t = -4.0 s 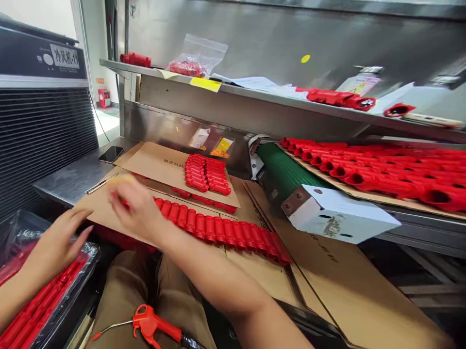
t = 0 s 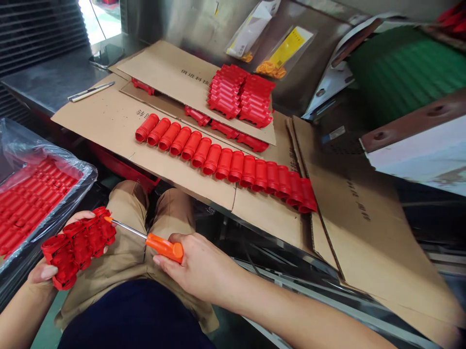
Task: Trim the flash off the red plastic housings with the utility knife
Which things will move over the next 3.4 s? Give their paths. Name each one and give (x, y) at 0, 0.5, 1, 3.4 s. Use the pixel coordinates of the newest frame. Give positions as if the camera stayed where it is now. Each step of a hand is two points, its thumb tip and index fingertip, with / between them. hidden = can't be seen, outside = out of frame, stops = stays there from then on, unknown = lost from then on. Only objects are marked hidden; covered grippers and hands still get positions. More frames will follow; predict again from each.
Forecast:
orange air blow gun: (162, 246) (161, 240) (156, 255) (151, 244)
right hand: (155, 257)/(171, 264) (155, 250)/(170, 259) (154, 267)/(169, 271) (143, 247)/(152, 252)

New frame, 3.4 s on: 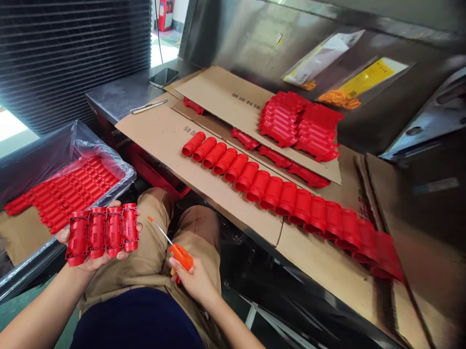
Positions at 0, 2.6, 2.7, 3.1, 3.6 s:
orange air blow gun: (180, 257) (180, 244) (182, 245) (182, 243) (179, 241)
right hand: (165, 257)/(171, 265) (172, 254)/(179, 256) (174, 256)/(181, 258) (171, 253)/(178, 255) (170, 250)/(176, 252)

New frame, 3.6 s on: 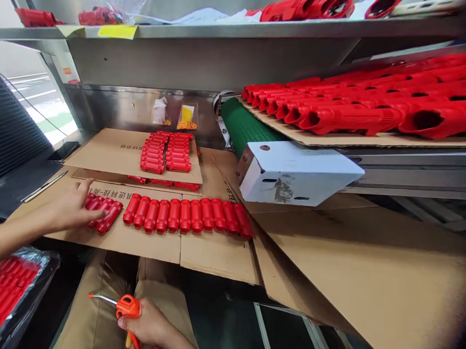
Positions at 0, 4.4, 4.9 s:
orange air blow gun: (127, 307) outside outside
right hand: (118, 329)/(124, 326) outside outside

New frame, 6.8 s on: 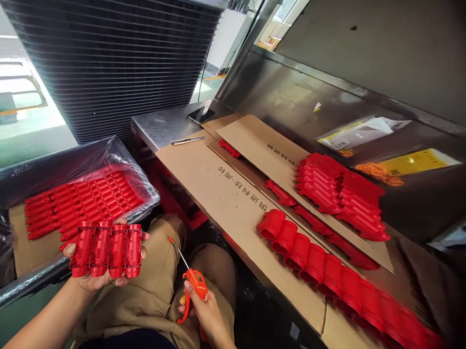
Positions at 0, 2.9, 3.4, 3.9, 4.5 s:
bunch of four red plastic housings: (107, 249) (49, 249) hidden hidden hidden
bunch of three red plastic housings: (285, 238) (285, 238) (285, 238) (285, 238) (261, 227)
left hand: (64, 254)/(119, 220) (56, 240)/(53, 239) unknown

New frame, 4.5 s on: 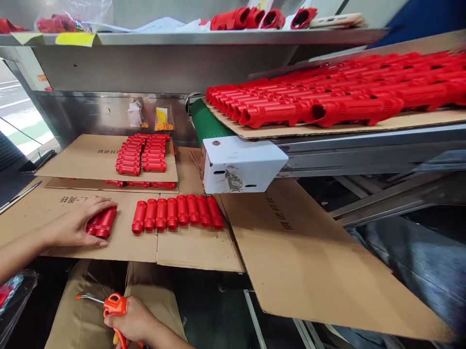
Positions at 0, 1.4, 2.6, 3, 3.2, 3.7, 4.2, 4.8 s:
orange air blow gun: (114, 305) outside outside outside outside outside outside (111, 321)
bunch of three red plastic housings: (101, 221) outside outside outside outside outside outside outside
left hand: (107, 240)/(118, 207) outside outside outside outside outside outside outside
right hand: (107, 327)/(112, 327) outside outside outside outside outside outside (90, 337)/(110, 342)

